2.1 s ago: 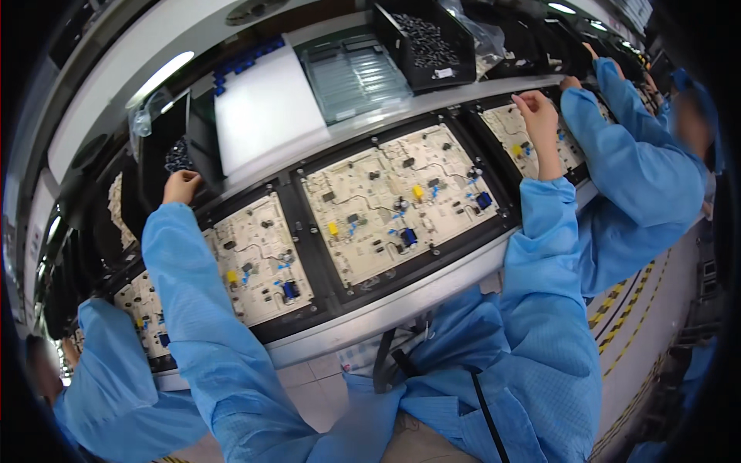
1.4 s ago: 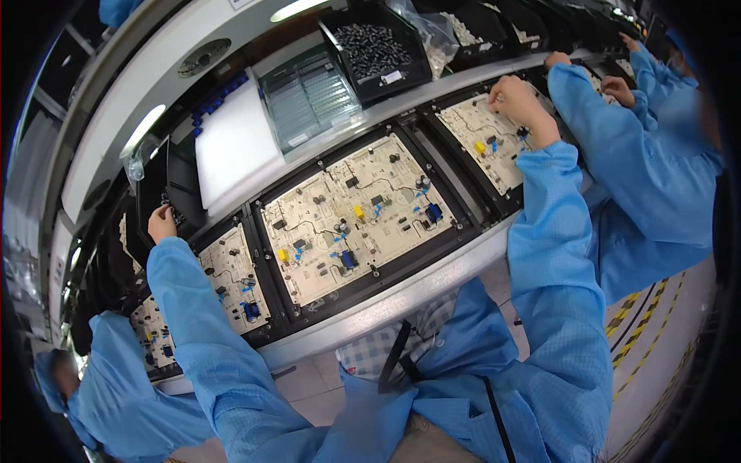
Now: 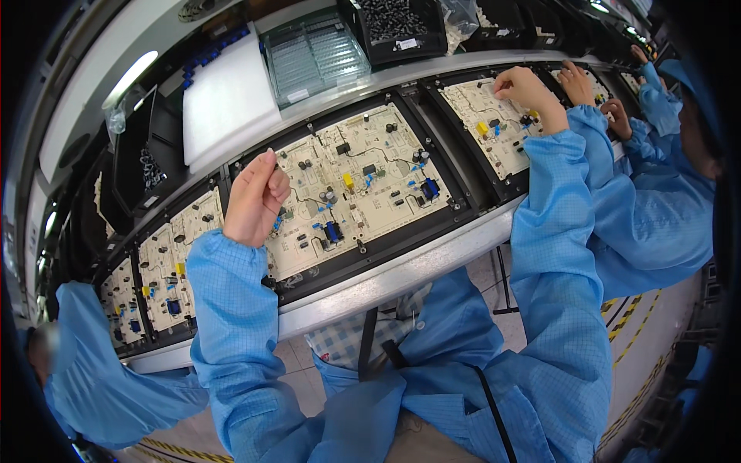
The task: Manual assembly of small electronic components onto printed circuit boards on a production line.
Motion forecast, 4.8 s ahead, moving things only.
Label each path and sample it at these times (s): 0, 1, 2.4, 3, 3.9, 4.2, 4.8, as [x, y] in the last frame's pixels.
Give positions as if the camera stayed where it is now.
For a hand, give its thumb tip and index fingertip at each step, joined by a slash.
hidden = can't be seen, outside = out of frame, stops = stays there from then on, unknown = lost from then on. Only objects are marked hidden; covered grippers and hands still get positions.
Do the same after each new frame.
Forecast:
small black ring-shaped component: hidden [325, 169] [510, 144] [507, 142] [511, 145] [516, 148] [526, 152]
small black cylindrical capacitor: hidden hidden [552, 120] [553, 118] [553, 117] [549, 67] [528, 79]
left hand: [265, 152]/[278, 162] [326, 179]/[328, 162] [520, 158]/[519, 149] [520, 151]/[514, 146] [523, 152]/[514, 145] [518, 151]/[512, 150] [350, 48]/[343, 39]
right hand: [499, 94]/[497, 88] [402, 13]/[401, 9] [551, 121]/[552, 127] [554, 121]/[553, 127] [555, 118]/[555, 123] [551, 72]/[555, 74] [528, 83]/[528, 78]

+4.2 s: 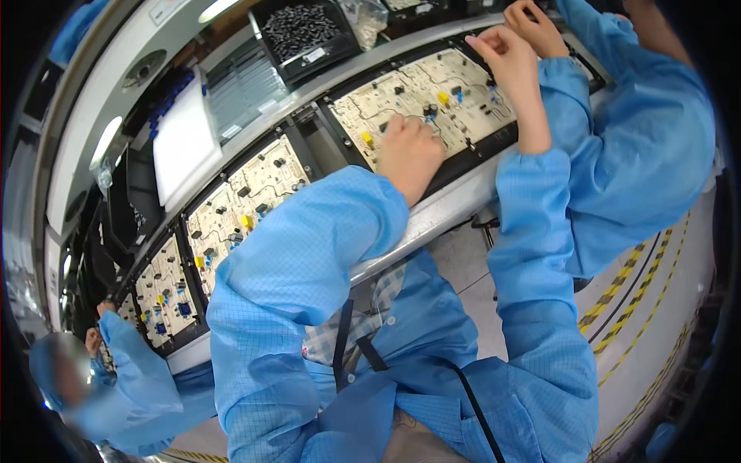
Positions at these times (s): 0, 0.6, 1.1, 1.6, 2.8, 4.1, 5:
flat black rectangular component: hidden hidden hidden hidden [266, 44] [343, 115] [408, 74]
small black cylindrical capacitor: [468, 38] [462, 56] [458, 59] [464, 61] [460, 40] hidden [458, 62]
left hand: [433, 151]/[428, 150] [245, 91]/[240, 83] [215, 109]/[209, 102] [228, 86]/[221, 73] [262, 48]/[261, 43] [338, 121]/[335, 113] [412, 72]/[410, 67]
right hand: [470, 44]/[479, 45] [463, 60]/[462, 55] [466, 65]/[462, 58] [469, 64]/[466, 59] [466, 42]/[463, 38] [347, 24]/[340, 24] [483, 49]/[481, 41]

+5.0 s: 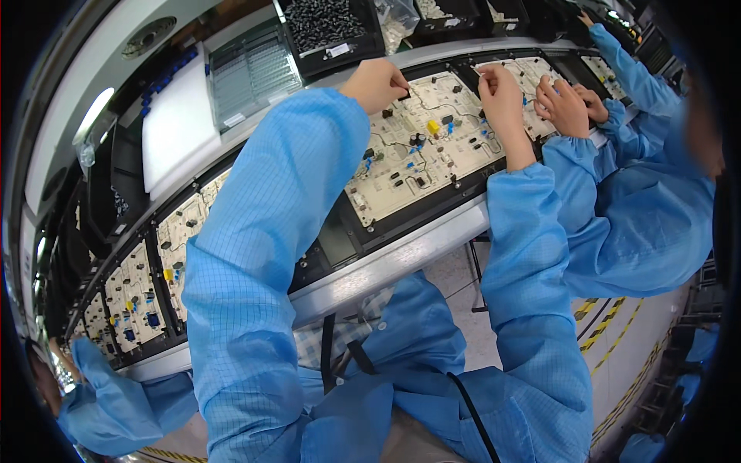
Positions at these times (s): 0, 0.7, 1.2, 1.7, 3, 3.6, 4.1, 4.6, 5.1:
flat black rectangular component: [403, 95] [344, 128] [338, 132] [338, 139] hidden [339, 137] stops
small black cylindrical capacitor: [479, 72] [476, 73] [476, 78] [473, 80] hidden [524, 139] [504, 129] [517, 134] [499, 107]
left hand: [407, 93]/[406, 88] [343, 123]/[345, 117] [336, 129]/[336, 123] [335, 142]/[334, 136] [135, 150]/[138, 160] [220, 113]/[224, 114] [118, 175]/[123, 171] [133, 169]/[130, 165] [120, 133]/[134, 117]
right hand: [484, 78]/[483, 70] [481, 78]/[479, 69] [482, 81]/[478, 73] [480, 85]/[477, 79] [508, 121]/[508, 118] [523, 140]/[526, 139] [502, 133]/[504, 132] [517, 135]/[519, 135] [505, 108]/[505, 106]

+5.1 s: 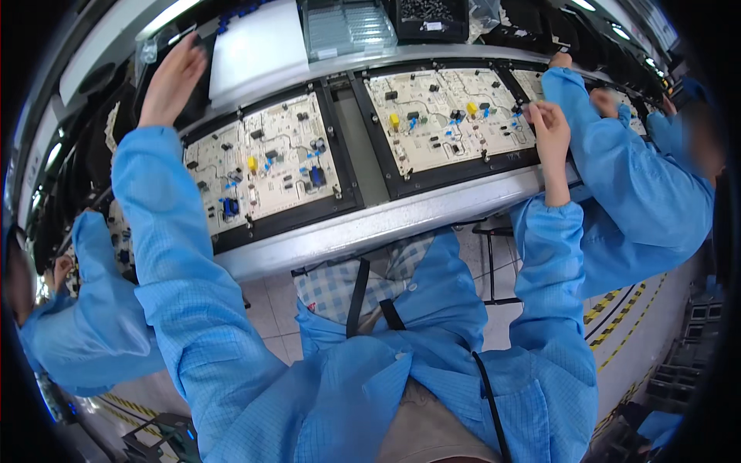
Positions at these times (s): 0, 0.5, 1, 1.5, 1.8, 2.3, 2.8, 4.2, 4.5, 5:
small black ring-shaped component: hidden [392, 93] [376, 96] [416, 116] [509, 139] [499, 129] [497, 131] hidden hidden hidden
small black cylindrical capacitor: [528, 105] [483, 33] [460, 14] [519, 81] [546, 122] [547, 114] hidden [464, 13] hidden hidden
left hand: [184, 43]/[198, 35] [392, 88]/[395, 95] [373, 99]/[378, 91] [418, 123]/[420, 112] [507, 145]/[506, 136] [509, 142]/[505, 133] [508, 143]/[503, 134] [299, 80]/[295, 71] [241, 50]/[239, 46] [261, 17]/[261, 11]
right hand: [533, 106]/[533, 106] [485, 32]/[487, 37] [462, 10]/[464, 14] [544, 62]/[542, 62] [552, 117]/[549, 120] [550, 115]/[548, 118] unknown

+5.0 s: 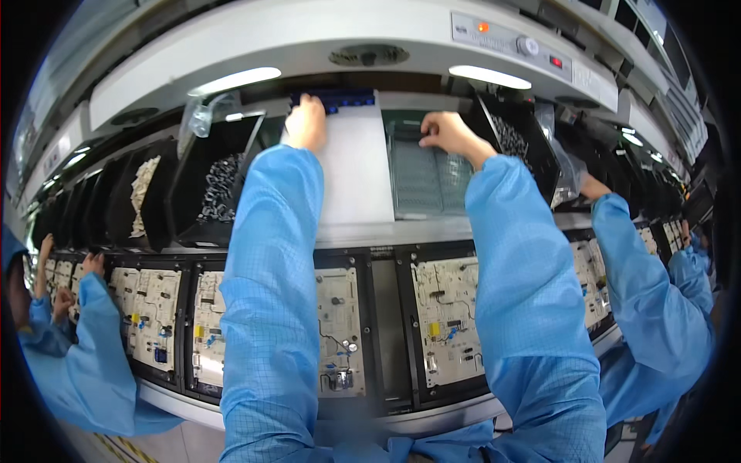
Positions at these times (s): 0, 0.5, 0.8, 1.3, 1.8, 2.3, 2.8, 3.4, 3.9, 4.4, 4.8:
blue and black transformer: hidden [317, 96] [312, 76] [459, 320] [466, 334] [464, 326] [468, 326] [460, 324] [463, 323] [464, 327] [477, 347]
flat black rectangular component: [424, 135] [485, 230] [510, 255] [506, 265] [506, 265] [508, 271] [510, 273] hidden hidden hidden [510, 272]
flat black rectangular component: hidden hidden hidden hidden hidden hidden hidden [456, 120] [440, 123] [491, 161] [537, 205]
left hand: [312, 116]/[313, 107] [314, 100]/[306, 82] [316, 79]/[302, 67] [459, 333]/[465, 306] [464, 346]/[471, 324] [464, 342]/[469, 314] [464, 336]/[466, 317] [464, 333]/[469, 313] [475, 336]/[463, 315] [478, 338]/[458, 318] [486, 356]/[472, 337]
right hand: [421, 144]/[424, 130] [491, 233]/[490, 225] [510, 262]/[511, 251] [509, 267]/[505, 259] [509, 268]/[505, 258] [511, 273]/[509, 264] [515, 273]/[511, 257] [459, 128]/[459, 120] [436, 124]/[452, 120] [461, 109]/[470, 108] [531, 210]/[534, 206]

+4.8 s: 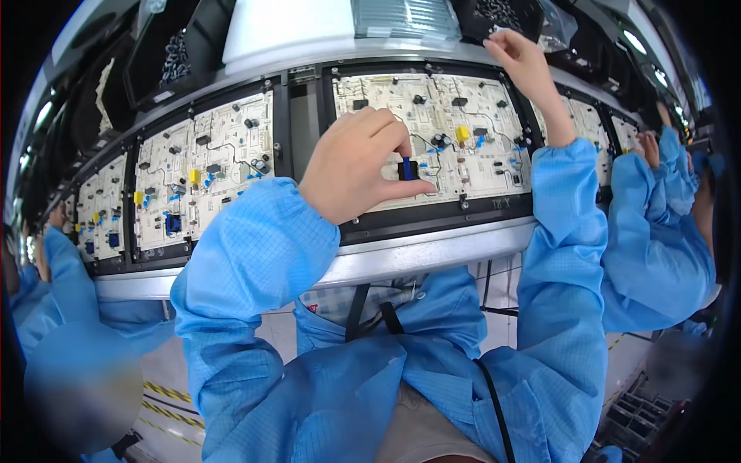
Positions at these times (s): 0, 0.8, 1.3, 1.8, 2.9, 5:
blue and black transformer: [408, 170] [432, 176] [425, 165] [421, 165] [426, 174] [424, 184]
flat black rectangular component: [492, 39] hidden hidden hidden hidden [481, 98]
left hand: [423, 186]/[398, 154] [430, 191]/[433, 161] [426, 175]/[422, 157] [422, 175]/[417, 155] [427, 186]/[427, 161] [200, 57]/[196, 54]
right hand: [484, 42]/[489, 41] [497, 73]/[503, 72] [497, 75]/[499, 72] [502, 80]/[504, 78] [505, 81]/[507, 79] [488, 103]/[487, 93]

